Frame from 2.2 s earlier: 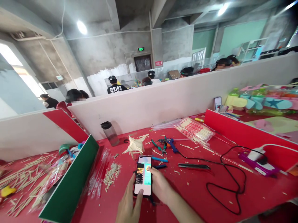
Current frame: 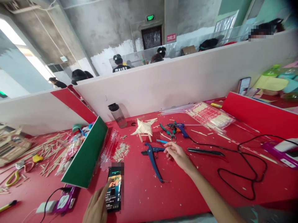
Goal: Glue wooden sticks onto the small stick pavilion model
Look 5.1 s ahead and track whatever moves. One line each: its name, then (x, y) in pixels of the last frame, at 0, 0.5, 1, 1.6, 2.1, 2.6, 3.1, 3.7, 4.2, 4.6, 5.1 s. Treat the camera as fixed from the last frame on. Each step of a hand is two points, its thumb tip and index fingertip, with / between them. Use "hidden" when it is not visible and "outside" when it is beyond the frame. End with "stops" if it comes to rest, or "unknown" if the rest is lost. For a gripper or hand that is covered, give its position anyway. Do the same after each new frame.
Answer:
left hand: (106, 197)/(110, 179) (103, 182)/(111, 166) (104, 192)/(111, 173) (102, 188)/(113, 168) (100, 191)/(110, 174) (100, 190)/(110, 176) (108, 192)/(107, 176) (104, 184)/(107, 174) (105, 179)/(109, 169) (105, 179)/(110, 167) (102, 184)/(113, 165)

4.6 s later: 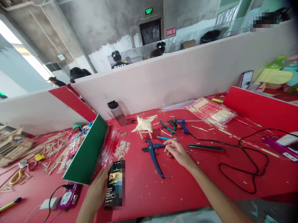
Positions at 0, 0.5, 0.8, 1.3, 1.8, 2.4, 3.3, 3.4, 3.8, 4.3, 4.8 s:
left hand: (107, 176)/(111, 164) (104, 181)/(114, 162) (104, 180)/(114, 165) (105, 180)/(116, 162) (102, 182)/(116, 165) (113, 169)/(109, 166) (112, 170)/(111, 168) (114, 172)/(111, 168) (108, 170)/(108, 167) (111, 171)/(109, 168) (110, 172)/(109, 169)
right hand: (166, 145)/(165, 146) (165, 145)/(165, 146) (166, 145)/(166, 145) (166, 144)/(165, 145) (166, 144)/(166, 145) (167, 145)/(166, 145) (167, 145)/(166, 146) (167, 145)/(166, 145) (167, 145)/(166, 145) (166, 145)/(166, 145) (166, 145)/(172, 150)

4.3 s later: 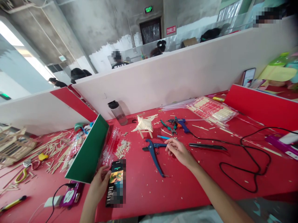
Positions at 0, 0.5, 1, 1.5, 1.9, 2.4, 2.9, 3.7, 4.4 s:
left hand: (112, 170)/(110, 167) (111, 172)/(110, 169) (110, 168)/(109, 165) (145, 140)/(144, 136) (140, 133)/(138, 133) (139, 136)/(135, 133) (139, 137)/(136, 133) (143, 160)/(140, 150) (136, 166)/(135, 156)
right hand: (167, 144)/(166, 145) (167, 144)/(172, 149) (166, 145)/(169, 148) (166, 145)/(167, 149) (164, 147)/(169, 150) (164, 142)/(162, 145) (155, 153)/(156, 144) stops

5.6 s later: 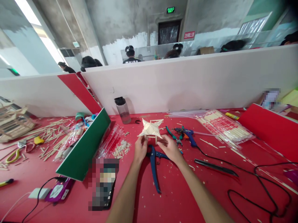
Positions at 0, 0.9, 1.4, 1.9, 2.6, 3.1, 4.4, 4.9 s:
left hand: (148, 137)/(149, 137) (152, 139)/(153, 141) (151, 138)/(152, 141) (152, 138)/(153, 139) (151, 137)/(151, 135) (149, 136)/(150, 132) (149, 137)/(148, 135) (151, 137)/(148, 136)
right hand: (158, 142)/(158, 139) (164, 139)/(164, 137) (162, 138)/(163, 134) (163, 139)/(162, 135) (160, 140)/(159, 139) (160, 139)/(159, 140) (159, 141)/(156, 138) (159, 141)/(157, 138)

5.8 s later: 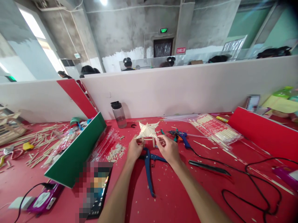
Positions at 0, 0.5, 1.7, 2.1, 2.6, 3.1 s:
left hand: (145, 142)/(144, 141) (143, 141)/(143, 140) (141, 141)/(142, 142) (144, 141)/(143, 144) (135, 145)/(137, 140) (140, 143)/(140, 141)

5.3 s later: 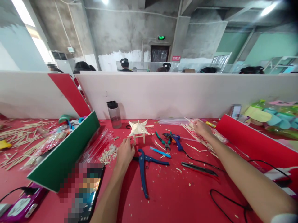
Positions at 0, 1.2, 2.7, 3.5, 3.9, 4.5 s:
pair of wooden chopsticks: (191, 122) (146, 146) (147, 145) (143, 147) stops
clear plastic chopstick wrapper: (193, 124) (150, 148) (151, 149) (156, 155) (177, 169) hidden
left hand: (131, 144)/(131, 140) (140, 138)/(143, 140) (147, 141)/(150, 143) (134, 137)/(137, 139) (139, 138)/(138, 140) (136, 137)/(136, 141)
right hand: (194, 124)/(193, 124) (153, 151)/(154, 158) (152, 151)/(152, 156) (151, 154)/(155, 161) (155, 151)/(159, 159) (185, 135)/(183, 132)

